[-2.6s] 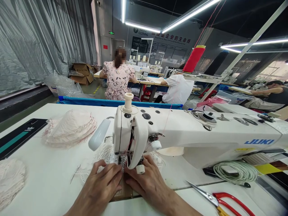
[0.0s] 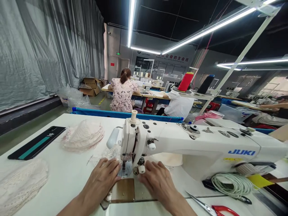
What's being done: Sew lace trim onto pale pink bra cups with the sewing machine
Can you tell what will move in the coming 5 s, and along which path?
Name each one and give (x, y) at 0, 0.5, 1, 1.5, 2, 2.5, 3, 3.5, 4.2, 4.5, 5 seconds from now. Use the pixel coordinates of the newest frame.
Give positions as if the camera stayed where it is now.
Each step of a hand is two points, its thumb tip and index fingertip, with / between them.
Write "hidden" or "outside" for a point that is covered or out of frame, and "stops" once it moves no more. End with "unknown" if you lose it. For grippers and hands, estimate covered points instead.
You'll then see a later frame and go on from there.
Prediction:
pale lace and mesh cup piece: (106, 156) (126, 209) (126, 200) (129, 191) (128, 187) (128, 178) (127, 177) (126, 177) (127, 177) (127, 173) (124, 168)
left hand: (117, 170)/(123, 166) (115, 197)/(124, 182) (115, 179)/(124, 185) (120, 182)/(125, 180) (119, 181)/(125, 178) (117, 182)/(124, 181) (117, 184)/(125, 183) (118, 185)/(122, 184) (118, 187)/(125, 185) (119, 188)/(127, 183) (120, 180)/(127, 172)
right hand: (140, 174)/(143, 173) (137, 198)/(137, 184) (124, 206)/(128, 190) (125, 200)/(129, 176) (124, 211)/(128, 184) (130, 191)/(128, 199) (131, 190)/(129, 192) (128, 196)/(129, 194) (126, 215)/(126, 198) (128, 203)/(127, 193) (121, 214)/(126, 175)

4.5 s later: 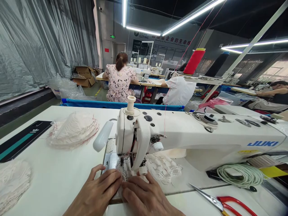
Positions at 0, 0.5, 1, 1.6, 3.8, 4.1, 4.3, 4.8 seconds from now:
pale lace and mesh cup piece: (126, 172) (122, 165) (121, 164) (127, 168) hidden hidden hidden hidden
pale lace and mesh cup piece: (165, 167) (165, 167) (165, 167) (165, 167) (153, 186) outside hidden hidden
left hand: (116, 189)/(125, 181) (117, 179)/(126, 170) stops
right hand: (127, 210)/(126, 194) outside/(124, 172) (120, 211)/(126, 172) outside/(124, 186) outside outside unknown

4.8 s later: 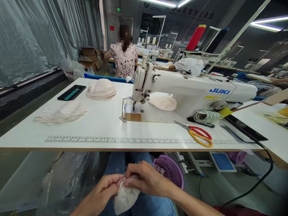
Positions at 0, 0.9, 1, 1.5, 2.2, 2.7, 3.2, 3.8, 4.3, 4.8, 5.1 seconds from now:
pale lace and mesh cup piece: (126, 194) (125, 196) (123, 199) (121, 198) (126, 205) (126, 203) (126, 203) (124, 202) (121, 202) (116, 202) (125, 204)
left hand: (125, 183)/(130, 185) (123, 189)/(125, 197) (123, 193)/(124, 201) (121, 187)/(114, 207) (125, 205)/(121, 210) (120, 208)/(115, 215) (121, 204)/outside (118, 198)/(112, 211) (114, 195)/(110, 209) (113, 201)/(108, 211) (123, 204)/(118, 211)
right hand: (125, 185)/(129, 182) (130, 178)/(133, 181) (132, 209)/(129, 179) (126, 204)/(129, 196) (128, 210)/(129, 205) (139, 200)/(136, 200) (140, 205)/(138, 203) (136, 197)/(133, 200) (134, 197)/(130, 198) (129, 209)/(127, 204) (128, 205)/(128, 203)

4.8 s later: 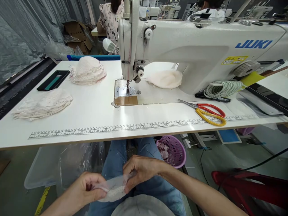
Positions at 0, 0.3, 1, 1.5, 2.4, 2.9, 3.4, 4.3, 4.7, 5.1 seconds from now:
pale lace and mesh cup piece: (113, 189) (123, 190) (118, 184) (120, 189) (114, 193) (111, 189) (113, 183) (117, 181) (112, 179) (113, 176)
left hand: (109, 190)/(107, 196) (120, 190)/(117, 196) (108, 186)/(106, 195) (112, 191)/(107, 202) (116, 192)/(112, 201) (111, 192)/(110, 193) (114, 178)/(111, 188) (111, 182)/(113, 185) (109, 180)/(108, 185) (107, 182)/(111, 178)
right hand: (126, 196)/(125, 190) (126, 192)/(126, 188) (138, 185)/(127, 176) (134, 177)/(128, 178) (119, 199)/(121, 193) (122, 195)/(123, 189) (117, 186)/(121, 184) (120, 182)/(123, 181) (117, 181)/(121, 176) (115, 178)/(123, 175)

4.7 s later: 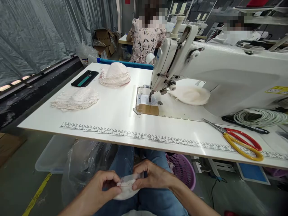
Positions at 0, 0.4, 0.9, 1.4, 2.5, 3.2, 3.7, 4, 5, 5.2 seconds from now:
pale lace and mesh cup piece: (126, 188) (126, 185) (129, 185) (122, 174) (132, 183) (125, 196) (126, 192) (129, 190) (123, 197) (124, 195)
left hand: (122, 187)/(119, 192) (121, 189)/(123, 186) (125, 182)/(123, 190) (125, 168)/(127, 169) (127, 181)/(127, 190) (119, 196)/(123, 203) (118, 196)/(115, 205) (120, 200)/(123, 203) (115, 204)/outside (119, 207)/(124, 206)
right hand: (134, 192)/(135, 188) (131, 189)/(136, 187) (130, 189)/(135, 186) (117, 183)/(124, 169) (138, 181)/(136, 174) (139, 184)/(141, 180) (138, 180)/(140, 178) (136, 183)/(138, 180) (130, 206)/(130, 196) (128, 205)/(129, 196)

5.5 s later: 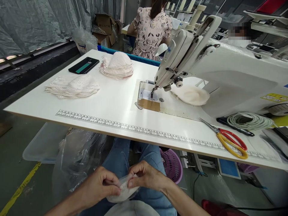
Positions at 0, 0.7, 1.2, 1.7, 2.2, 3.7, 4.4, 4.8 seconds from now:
pale lace and mesh cup piece: (122, 189) (122, 191) (120, 189) (121, 191) (119, 191) stops
left hand: (121, 192)/(118, 198) (119, 202)/(120, 200) (118, 189)/(111, 196) (118, 194)/(113, 199) (119, 177)/(108, 199) (115, 199)/(116, 201) (118, 193)/(115, 199) (116, 191)/(115, 198)
right hand: (127, 191)/(126, 187) (126, 193)/(125, 189) (127, 198)/(125, 183) (129, 190)/(125, 188) (129, 186)/(128, 184) (126, 190)/(125, 187) (123, 193)/(124, 189) (124, 197)/(124, 188)

